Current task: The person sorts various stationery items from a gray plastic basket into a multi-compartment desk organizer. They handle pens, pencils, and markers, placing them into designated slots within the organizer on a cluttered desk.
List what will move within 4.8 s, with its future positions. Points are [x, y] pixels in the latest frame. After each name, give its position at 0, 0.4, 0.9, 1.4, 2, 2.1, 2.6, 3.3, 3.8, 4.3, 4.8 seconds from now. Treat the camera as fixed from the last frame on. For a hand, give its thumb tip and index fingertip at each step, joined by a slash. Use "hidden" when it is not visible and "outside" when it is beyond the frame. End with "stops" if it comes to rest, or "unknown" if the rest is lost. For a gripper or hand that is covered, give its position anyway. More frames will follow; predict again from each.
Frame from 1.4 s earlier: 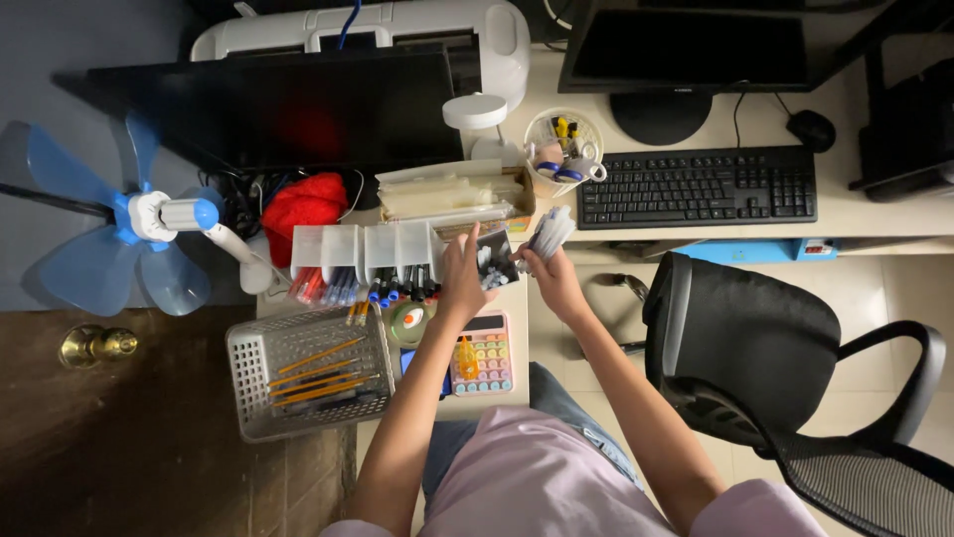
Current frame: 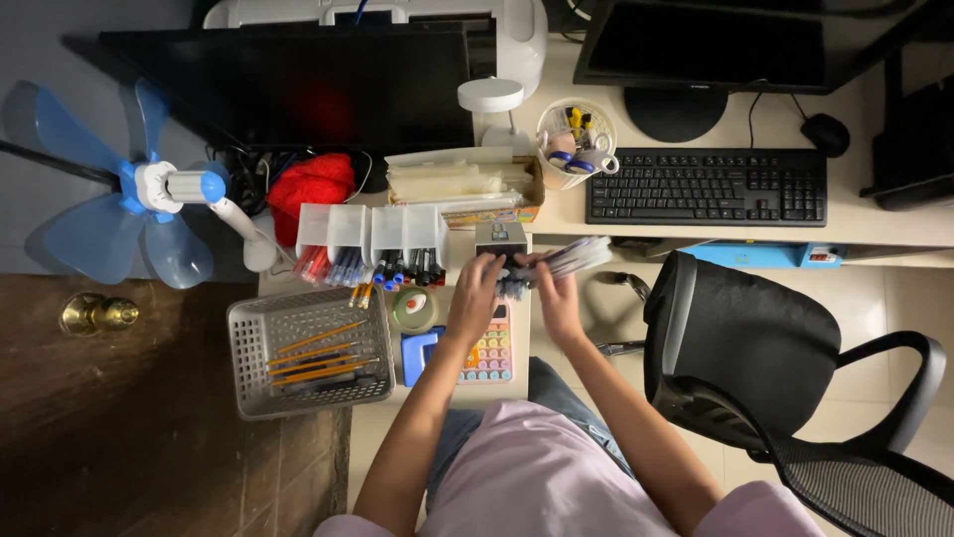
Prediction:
bunch of gray-white pens: [568, 260] [556, 254] [546, 256] [517, 277] [509, 283] [510, 281] [514, 279] [512, 275] [507, 277] stops
left hand: [495, 294]/[501, 256] [501, 304]/[511, 266] [513, 309]/[509, 261] [514, 302]/[507, 250] [519, 299]/[515, 260] [520, 301]/[515, 257] [528, 297]/[521, 253] [516, 303]/[510, 248] [506, 295]/[504, 256] [488, 289]/[487, 259] [498, 279]/[497, 265]
right hand: [541, 264]/[534, 260] [534, 258]/[525, 252] [523, 258]/[518, 233] [505, 279]/[514, 243] [514, 262]/[519, 236] [520, 256]/[517, 234] [525, 270]/[523, 242] [533, 282]/[530, 272] [532, 289]/[524, 273] [514, 285]/[503, 268] [511, 281]/[506, 270]

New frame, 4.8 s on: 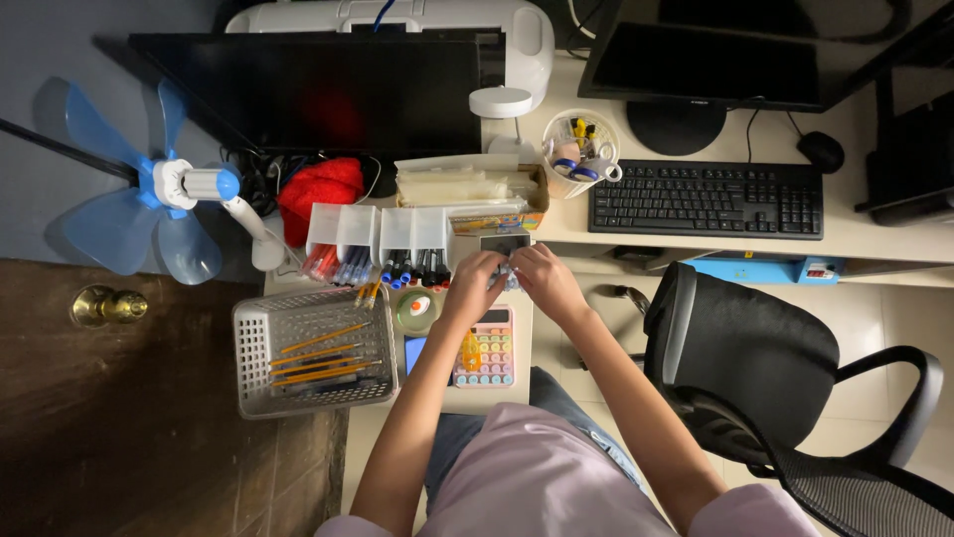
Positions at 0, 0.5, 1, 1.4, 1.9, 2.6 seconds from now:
left hand: [505, 276]/[503, 261] [506, 273]/[499, 261] [503, 270]/[502, 257] [507, 269]/[504, 260] [502, 266]/[498, 256] [505, 249]/[502, 241]
right hand: [517, 277]/[513, 266] [517, 272]/[512, 262] [515, 266]/[510, 257] [522, 255]/[518, 246] stops

